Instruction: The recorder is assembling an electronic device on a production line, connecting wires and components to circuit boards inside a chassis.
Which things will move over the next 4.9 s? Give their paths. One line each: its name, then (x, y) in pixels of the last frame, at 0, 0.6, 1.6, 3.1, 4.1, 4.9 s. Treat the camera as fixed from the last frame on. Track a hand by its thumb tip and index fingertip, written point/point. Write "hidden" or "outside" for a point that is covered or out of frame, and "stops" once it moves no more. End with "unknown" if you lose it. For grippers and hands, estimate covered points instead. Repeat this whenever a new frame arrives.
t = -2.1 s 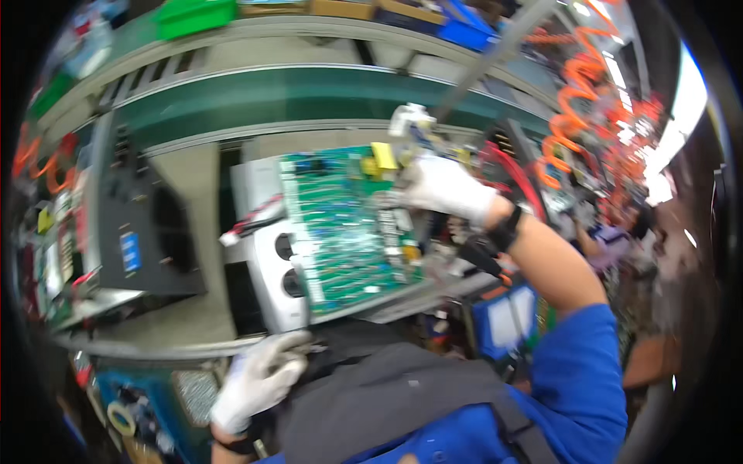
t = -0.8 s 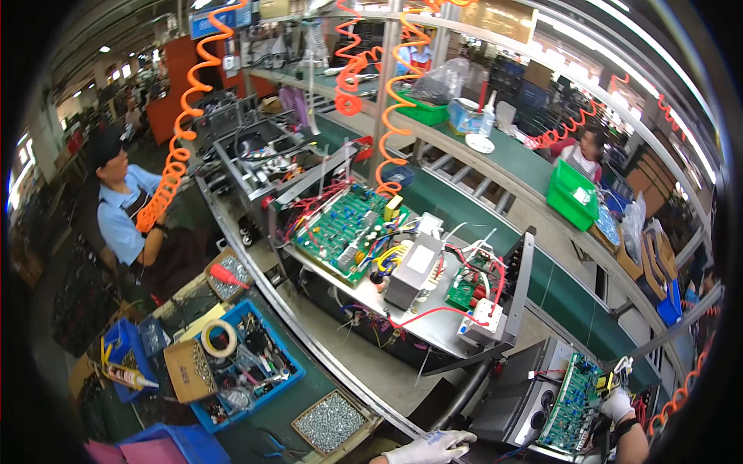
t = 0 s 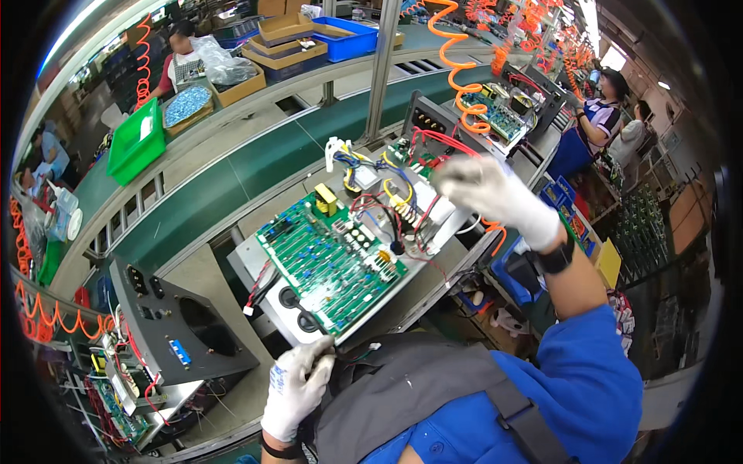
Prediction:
red and black twisted wire: (427, 215) (445, 245) hidden hidden (400, 205) (390, 176)
long yellow and blue transformer wire bundle: (395, 180) (395, 180) (388, 200) (386, 177) (357, 255) (344, 278)
left hand: (330, 359)/(330, 344) (383, 251)/(383, 226) (363, 204)/(346, 214) (367, 150)/(363, 138) (315, 283)/(317, 251) (326, 326)/(319, 331)
right hand: (442, 188)/(442, 187) (491, 235)/(479, 245) (407, 174)/(394, 172) (374, 153)/(372, 159) (401, 150)/(403, 150) (482, 248)/(480, 243)

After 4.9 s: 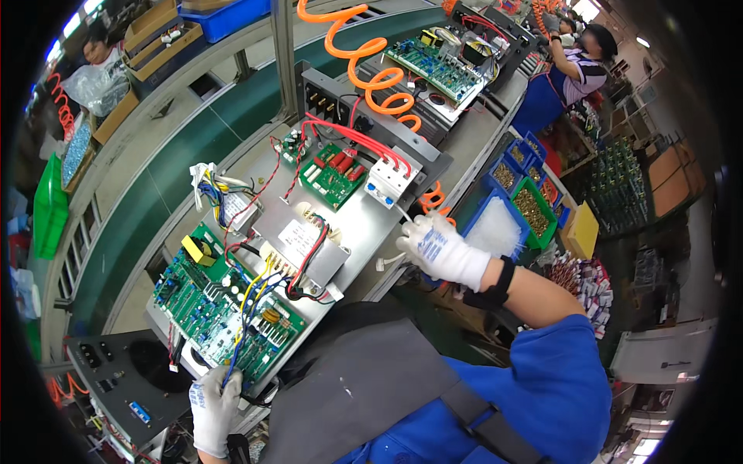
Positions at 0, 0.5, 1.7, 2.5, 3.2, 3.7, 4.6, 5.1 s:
long yellow and blue transformer wire bundle: (246, 319) (247, 320) (257, 332) (260, 339) (263, 328) (249, 322) (233, 310) (228, 306)
short white breaker cable: (402, 238) (334, 165) (331, 155) (332, 161) hidden hidden hidden (318, 148)
red and green transformer lead: (308, 261) (308, 261) (308, 261) (308, 261) (308, 261) (308, 261) (286, 189) (286, 220)
left hand: (235, 380)/(233, 382) (236, 392)/(228, 356) (226, 388)/(219, 367) (220, 387)/(215, 360) (258, 402)/(236, 373) (213, 384)/(202, 363) (222, 377)/(191, 339) (268, 255)/(265, 212)
right hand: (413, 254)/(411, 248) (303, 166)/(303, 169) (318, 163)/(315, 163) (324, 169)/(318, 167) (219, 177)/(206, 160) (144, 112)/(153, 105) (302, 185)/(291, 192) (285, 231)/(299, 238)

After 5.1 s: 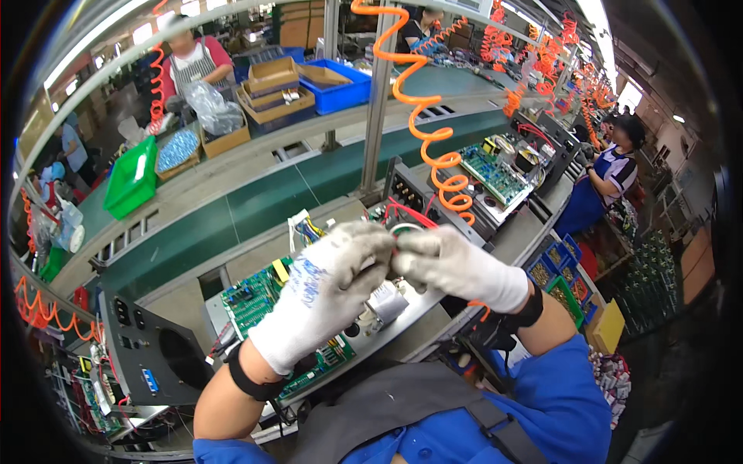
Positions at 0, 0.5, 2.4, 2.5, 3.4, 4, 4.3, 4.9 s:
red and green transformer lead: (396, 255) (423, 280) (411, 273) (411, 273) (402, 249) stops
thin green and black wire: (341, 240) (341, 240) (341, 240) (341, 240) (344, 212) (351, 239) (371, 246) (368, 241)
left hand: (380, 272)/(392, 244) (241, 340)/(234, 324) (233, 344)/(228, 326) (235, 342)/(230, 324) (289, 247)/(292, 213) (354, 236)/(341, 237) (370, 245)/(361, 248) (319, 227)/(327, 211)
right hand: (393, 261)/(394, 273) (404, 247)/(403, 260) (388, 240)/(397, 260) (388, 239)/(397, 258) (343, 193)/(348, 196) (393, 276)/(388, 272) (378, 268)/(378, 249) (396, 261)/(399, 256)

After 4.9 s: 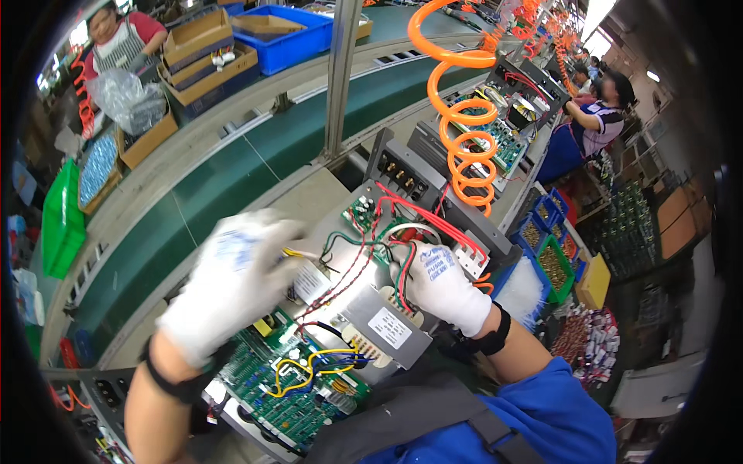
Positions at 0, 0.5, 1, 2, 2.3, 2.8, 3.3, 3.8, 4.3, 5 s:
thin green and black wire: (352, 240) (370, 240) (373, 240) (370, 243) stops
thick white sleeved cable: (258, 252) (258, 252) (258, 252) (258, 252) (282, 249) (273, 186) (341, 206) (359, 222) (348, 219) (348, 220)
left hand: (290, 263)/(296, 232) (202, 389)/(202, 377) (209, 386)/(211, 376) (201, 428)/(195, 415) (246, 262)/(244, 224) (243, 113)/(230, 126) (190, 235)/(196, 237) (185, 359)/(191, 354) stops
right hand: (394, 267)/(396, 259) (405, 264)/(406, 259) (398, 263)/(409, 258) (277, 273)/(275, 257) (321, 354)/(308, 338) (248, 187)/(250, 146) (319, 158)/(322, 153) (377, 200)/(380, 191) (362, 210)/(384, 195) (355, 216)/(369, 195)

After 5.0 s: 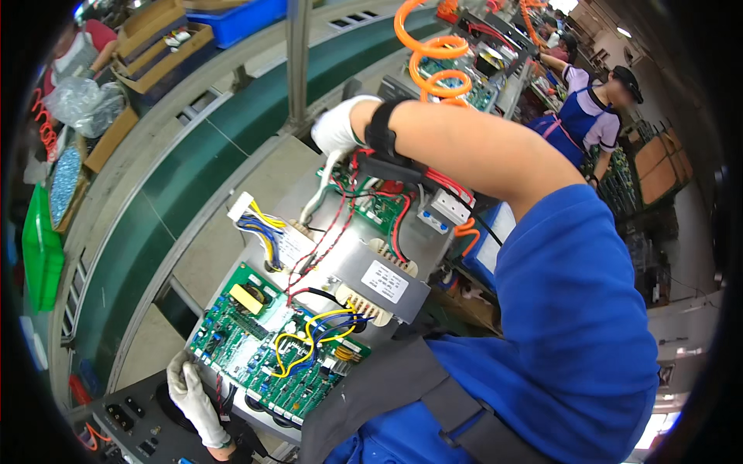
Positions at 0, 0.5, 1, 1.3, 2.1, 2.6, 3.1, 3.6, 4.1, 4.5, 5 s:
long yellow and blue transformer wire bundle: (309, 340) (309, 340) (309, 340) (309, 340) (309, 340) (309, 340) (309, 340) (309, 340) (309, 340) (358, 346) (354, 350)
thick white sleeved cable: (323, 183) (313, 196) (310, 150) stops
yellow and blue harness with wide white connector: (259, 224) (259, 224) (254, 232) (259, 302) (263, 325) (309, 338) (267, 338) (263, 338) (265, 317) (306, 312) (309, 278)
left hand: (187, 363)/(185, 354) (178, 326)/(166, 303) (243, 195)/(227, 211) (204, 313)/(199, 312) (253, 341)/(246, 326) (255, 355)/(267, 348) (264, 346)/(261, 336) (202, 354)/(222, 341) (276, 356)/(222, 316) (359, 384)/(347, 369) (353, 382)/(344, 361)
right hand: (330, 176)/(341, 154) (367, 206)/(337, 169) (397, 230)/(386, 188) (386, 239)/(365, 192) (241, 308)/(223, 293) (296, 342)/(263, 324) (291, 333)/(240, 316) (265, 333)/(243, 323) (268, 316)/(271, 309) (322, 332)/(327, 317) (327, 295)/(326, 288)

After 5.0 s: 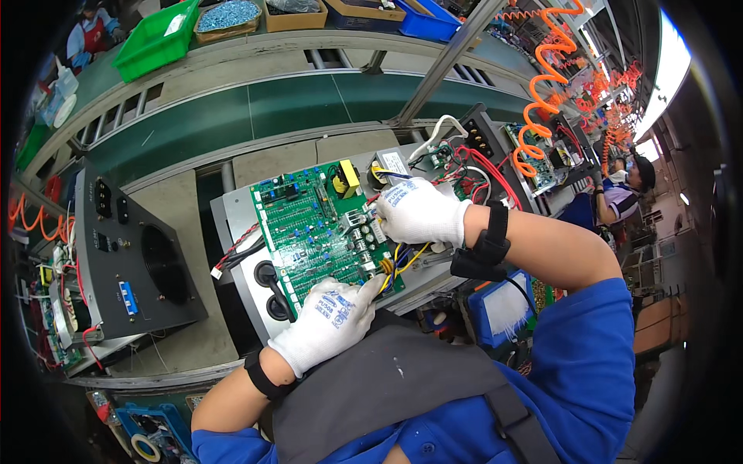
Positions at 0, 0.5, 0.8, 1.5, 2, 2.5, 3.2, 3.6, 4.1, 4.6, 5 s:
long yellow and blue transformer wire bundle: (397, 267) (401, 271) (407, 276) (371, 264) (405, 252) (398, 238) (397, 241) (382, 238) (399, 242) (418, 238) (396, 246)
yellow and blue harness with wide white connector: (382, 205) (388, 200) (394, 200) (392, 195) stops
left hand: (369, 306)/(376, 280) (370, 315)/(380, 286) (362, 316)/(385, 289) (335, 315)/(331, 294) (288, 343)/(268, 313) (292, 324)/(303, 308) (273, 317)/(273, 296) (275, 308)/(281, 315) (276, 310)/(293, 322) (295, 333)/(302, 320) (312, 321)/(321, 324)
right hand: (391, 221)/(391, 219) (391, 230)/(397, 224) (390, 236)/(399, 230) (388, 196)/(378, 188) (347, 324)/(328, 307) (313, 337)/(302, 327) (306, 318)/(308, 311) (308, 323)/(298, 311) (314, 325)/(311, 312) (324, 336)/(325, 337) (324, 324)/(324, 316)

